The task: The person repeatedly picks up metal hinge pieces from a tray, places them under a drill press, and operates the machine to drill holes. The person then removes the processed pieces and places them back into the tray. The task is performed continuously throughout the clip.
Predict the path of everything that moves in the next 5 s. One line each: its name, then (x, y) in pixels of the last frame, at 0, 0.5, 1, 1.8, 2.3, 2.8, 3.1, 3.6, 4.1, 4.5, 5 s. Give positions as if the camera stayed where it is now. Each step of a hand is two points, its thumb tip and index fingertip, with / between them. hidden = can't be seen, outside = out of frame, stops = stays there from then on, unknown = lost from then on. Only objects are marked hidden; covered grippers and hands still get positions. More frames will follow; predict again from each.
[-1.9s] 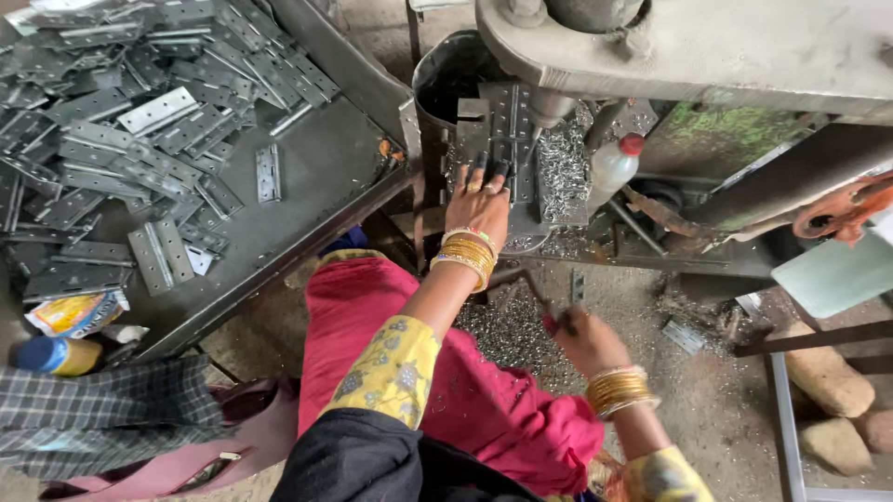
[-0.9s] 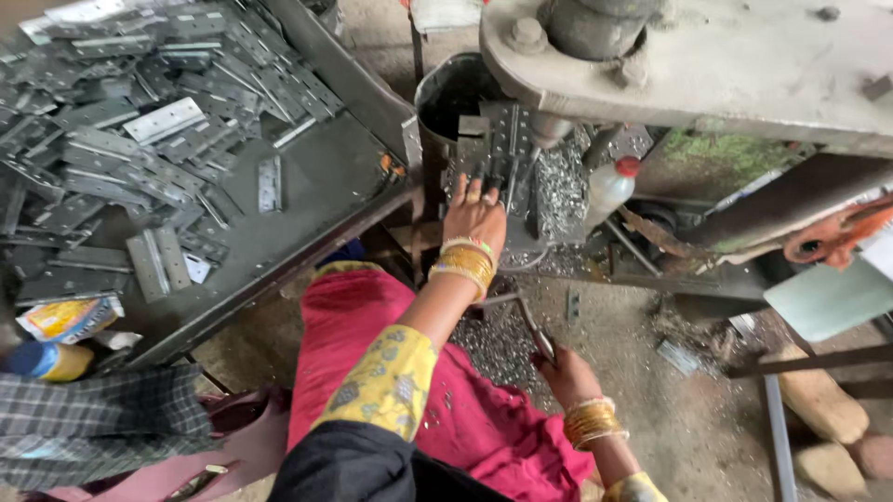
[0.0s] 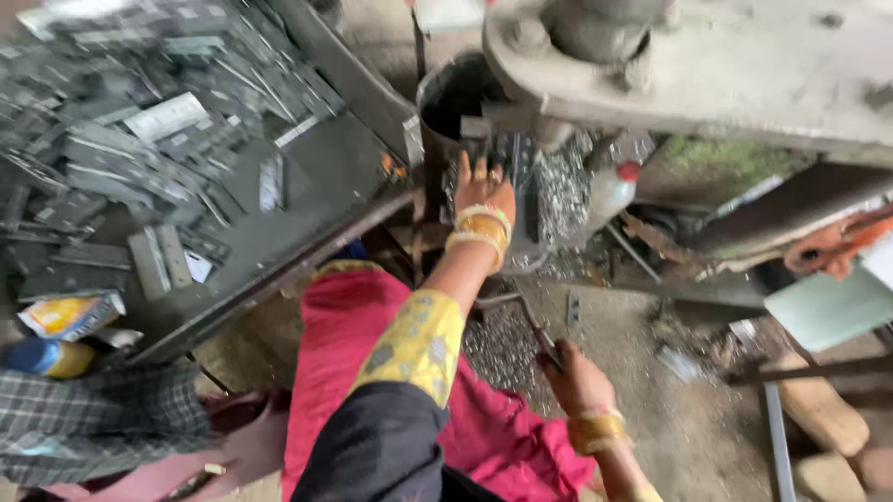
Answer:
bent metal drill press lever: (533, 325) (559, 308) (539, 296) (534, 323) (536, 319) (530, 318) (532, 323) (536, 323) (531, 289) (538, 294) (539, 299)
steel butt hinge: (508, 156) (531, 193) (509, 205) (507, 190) (512, 177) (510, 161) (510, 172) (515, 161) stops
steel butt hinge: (272, 183) (272, 183) (272, 183) (272, 183) (272, 183) (272, 183) (272, 183) (272, 183) (281, 171) (303, 204) (389, 220)
left hand: (497, 221)/(499, 191) (552, 231)/(553, 209) (501, 250)/(503, 236) (499, 231)/(499, 224) (495, 236)/(497, 221) (495, 209)/(494, 199) (492, 224)/(493, 216) (448, 184)/(442, 172) (283, 190)/(270, 168) (289, 214)/(282, 193) (388, 226)/(389, 203)
right hand: (539, 353)/(551, 347) (573, 298)/(589, 287) (563, 314)/(577, 295) (542, 356)/(550, 350) (538, 357)/(552, 359) (536, 358)/(548, 353) (538, 361)/(551, 361) (562, 345)/(572, 321) (561, 296)/(580, 286) (561, 299)/(577, 287) (570, 320)/(580, 291)

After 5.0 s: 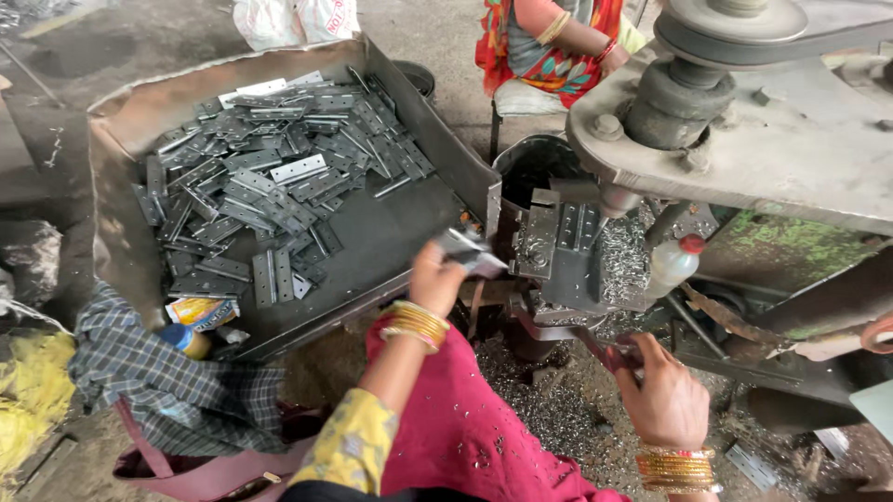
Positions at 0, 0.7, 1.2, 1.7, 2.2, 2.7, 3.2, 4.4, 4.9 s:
bent metal drill press lever: (593, 344) (606, 359) (599, 358) (589, 358) (583, 362) (578, 383) (585, 381) (595, 346) (595, 341)
steel butt hinge: (578, 227) (578, 227) (578, 227) (578, 207) hidden hidden hidden hidden hidden
steel butt hinge: (472, 252) (604, 342) (577, 257) (578, 244) (577, 219) (578, 221) (585, 217) (581, 271) (571, 257)
left hand: (462, 265)/(465, 246) (607, 342)/(601, 343) (568, 273)/(564, 248) (562, 267)/(558, 258) (561, 264)/(559, 250) (561, 262)/(560, 249) (568, 253)/(567, 244) (575, 303)/(567, 298) (553, 302)/(552, 291)
right hand: (622, 367)/(633, 341) (621, 383)/(619, 344) (631, 371)/(641, 349) (593, 393)/(602, 384) (582, 402)/(593, 407) (587, 406)/(594, 404) (579, 413)/(590, 413) (619, 356)/(628, 346) (614, 356)/(624, 344)

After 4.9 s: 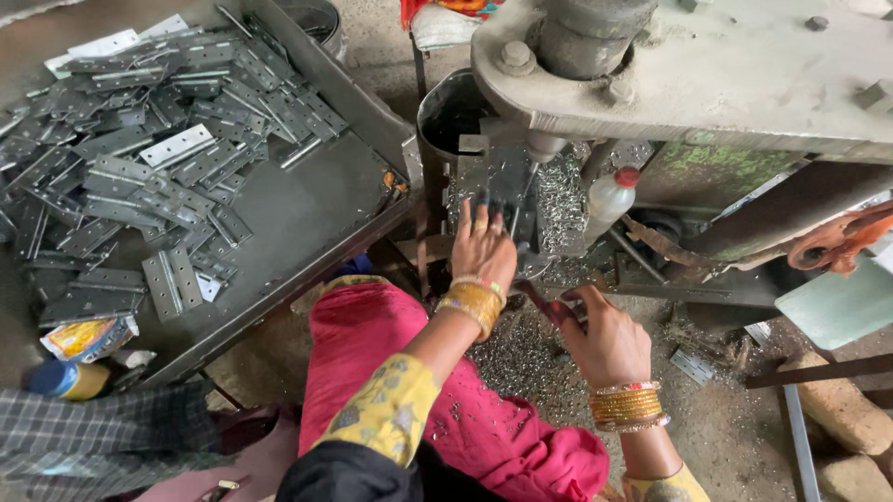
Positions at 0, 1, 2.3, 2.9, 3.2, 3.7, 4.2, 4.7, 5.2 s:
bent metal drill press lever: (541, 303) (534, 335) (528, 332) (531, 331) (529, 341) (541, 335) (556, 307) (543, 297) (545, 305)
steel butt hinge: (505, 218) (496, 213) (491, 205) (497, 184) (504, 185) (514, 171) (510, 179) stops
steel butt hinge: (172, 283) (172, 283) (172, 283) (172, 283) (172, 283) (172, 283) (156, 283) (202, 250) (286, 238)
steel hinge with one shiny leaf: (212, 279) (212, 279) (212, 279) (212, 279) (212, 279) (212, 279) (233, 257) (249, 241) (236, 276)
left hand: (497, 264)/(495, 251) (498, 236)/(489, 217) (491, 244)/(492, 236) (489, 224)/(491, 220) (495, 216)/(495, 212) (516, 215)/(516, 204) (235, 261)/(175, 259) (268, 255)/(247, 232) (322, 242)/(314, 205)
right hand: (562, 317)/(571, 300) (543, 354)/(556, 350) (542, 358)/(549, 355) (537, 363)/(549, 364) (538, 364)/(549, 362) (545, 380)/(555, 375) (589, 328)/(601, 321) (577, 303)/(589, 315) (570, 309)/(582, 309)

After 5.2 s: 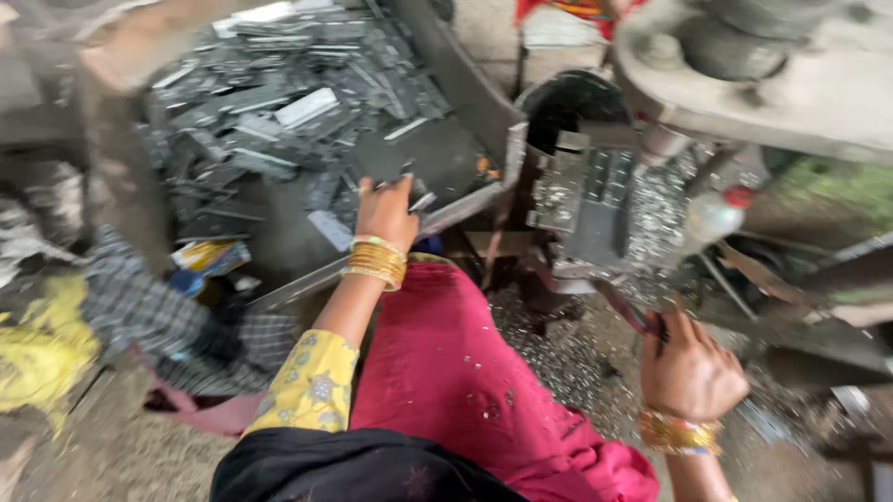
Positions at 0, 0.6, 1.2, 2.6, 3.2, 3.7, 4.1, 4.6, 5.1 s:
bent metal drill press lever: (624, 308) (617, 310) (602, 334) (603, 333) (592, 349) (600, 352) (615, 311) (620, 317) (610, 317)
steel butt hinge: (405, 195) (599, 237) (597, 215) (608, 191) (601, 181) (610, 175) (595, 216) (605, 204) (588, 217)
left hand: (411, 213)/(411, 177) (576, 272)/(578, 256) (582, 254)/(573, 236) (580, 252)/(579, 235) (583, 217)/(580, 210) (595, 204)/(597, 187) (604, 269)/(590, 241) (619, 214)/(616, 208) (588, 234)/(588, 222)
right hand: (652, 316)/(665, 318) (638, 336)/(658, 333) (610, 370)/(629, 375) (606, 375)/(617, 378) (599, 372)/(606, 369) (603, 375)/(613, 376) (643, 333)/(661, 316) (636, 334)/(656, 312) (634, 339)/(654, 315)

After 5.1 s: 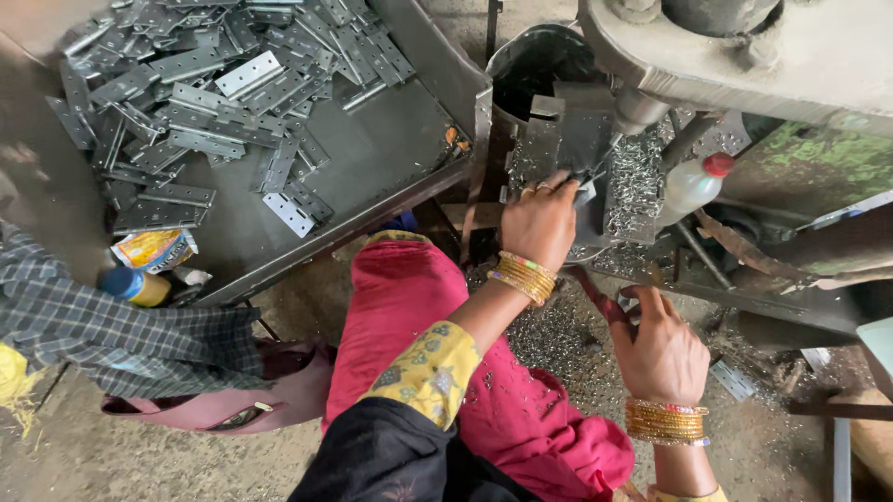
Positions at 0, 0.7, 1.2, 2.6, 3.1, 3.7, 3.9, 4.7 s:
bent metal drill press lever: (594, 293) (598, 296) (577, 322) (584, 317) (608, 289) (614, 279) (608, 282) (605, 294)
steel butt hinge: (572, 188) (572, 200) (571, 181) (598, 135) (594, 143) (594, 143) (594, 143) (597, 130)
steel butt hinge: (276, 165) (276, 165) (276, 165) (276, 165) (260, 168) (291, 168) (336, 165) (597, 185)
left hand: (572, 206)/(572, 192) (567, 224)/(565, 207) (571, 214)/(561, 193) (584, 177)/(579, 166) (296, 181)/(265, 162) (267, 183)/(270, 169) (308, 169)/(309, 148) (565, 237)/(565, 217)
right hand: (619, 315)/(640, 291) (615, 316)/(634, 296) (584, 352)/(597, 346) (580, 350)/(587, 340) (656, 282)/(678, 277) (643, 265)/(664, 277) (632, 284)/(656, 284) (619, 321)/(639, 302)

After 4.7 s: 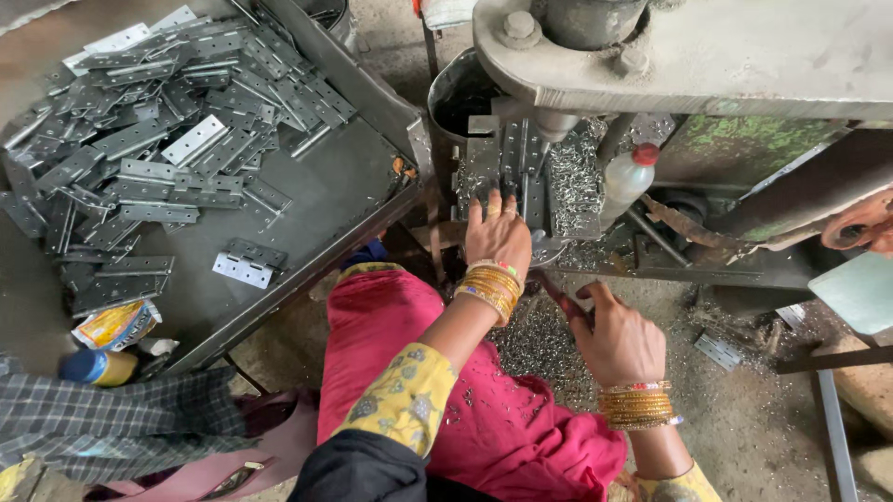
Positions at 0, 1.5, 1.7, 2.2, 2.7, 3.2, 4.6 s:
bent metal drill press lever: (558, 297) (550, 311) (556, 324) (555, 316) (558, 302) (551, 295) (555, 303)
steel butt hinge: (513, 199) (516, 163) (526, 163) (522, 138) (516, 256) (500, 211) (499, 194)
left hand: (513, 249)/(511, 230) (504, 223)/(504, 206) (519, 206)/(516, 186) (511, 212)/(512, 182) (518, 282)/(518, 263) (515, 222)/(514, 209) (516, 228)/(505, 211)
right hand: (575, 321)/(591, 300) (567, 357)/(578, 352) (554, 357)/(569, 356) (551, 351)/(569, 354) (575, 298)/(589, 285) (577, 297)/(589, 287) (572, 332)/(580, 315)

